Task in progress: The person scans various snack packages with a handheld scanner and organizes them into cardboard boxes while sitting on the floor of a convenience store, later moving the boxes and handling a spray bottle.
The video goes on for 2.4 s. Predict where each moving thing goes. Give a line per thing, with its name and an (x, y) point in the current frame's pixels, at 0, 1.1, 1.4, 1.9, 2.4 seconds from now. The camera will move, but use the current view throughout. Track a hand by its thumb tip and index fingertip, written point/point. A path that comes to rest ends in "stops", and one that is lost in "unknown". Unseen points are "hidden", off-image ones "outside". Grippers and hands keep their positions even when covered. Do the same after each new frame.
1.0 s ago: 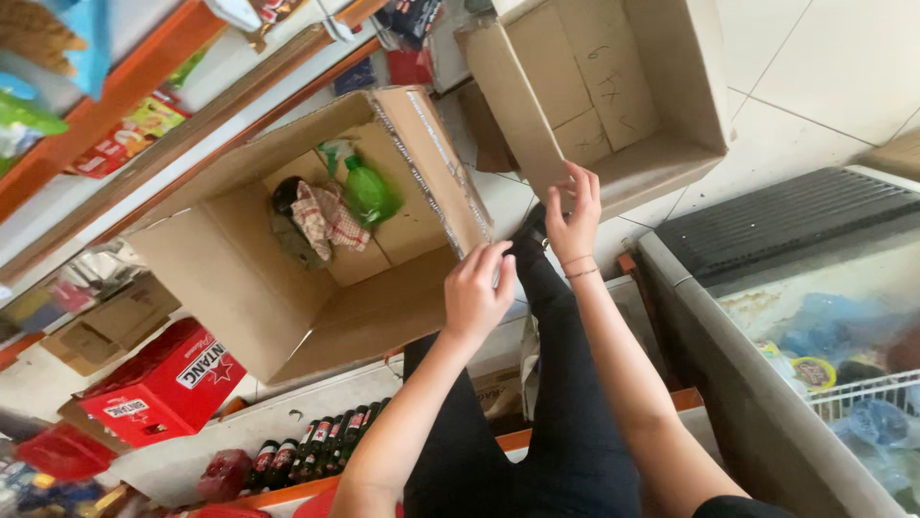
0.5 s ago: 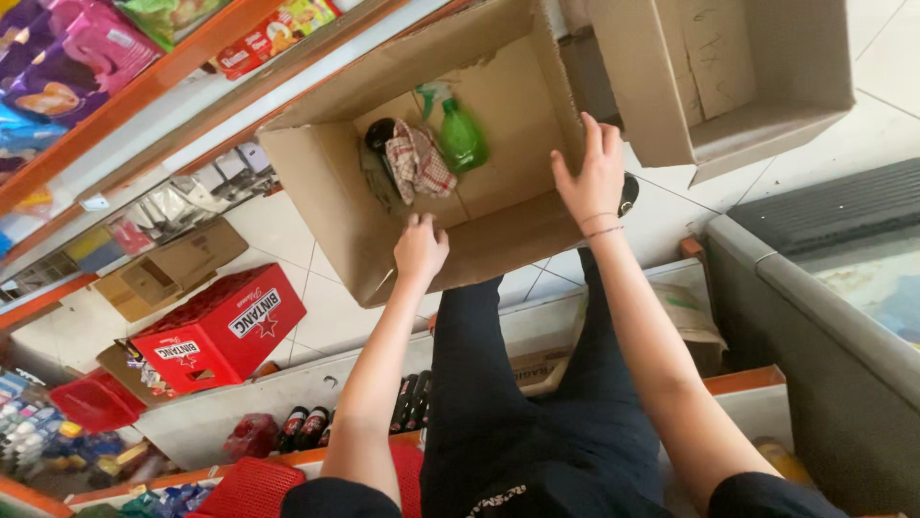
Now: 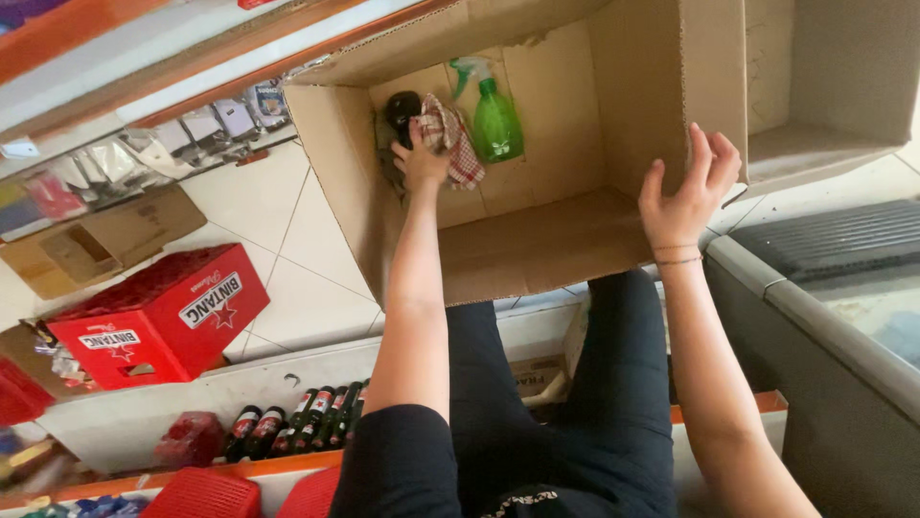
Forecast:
checkered cloth bundled with black scanner: (428, 138) (437, 136) (447, 145) (464, 262) (336, 503)
green spray bottle: (493, 118) (487, 121) (487, 129) (463, 210) (288, 457)
left hand: (454, 151)/(411, 117) (447, 143)/(405, 124) (447, 145)/(444, 148) (453, 284)/(427, 247) (354, 514)/(316, 475)
right hand: (660, 165)/(695, 127) (477, 138)/(494, 118) (486, 138)/(484, 142) (491, 259)/(472, 194) (361, 472)/(312, 405)

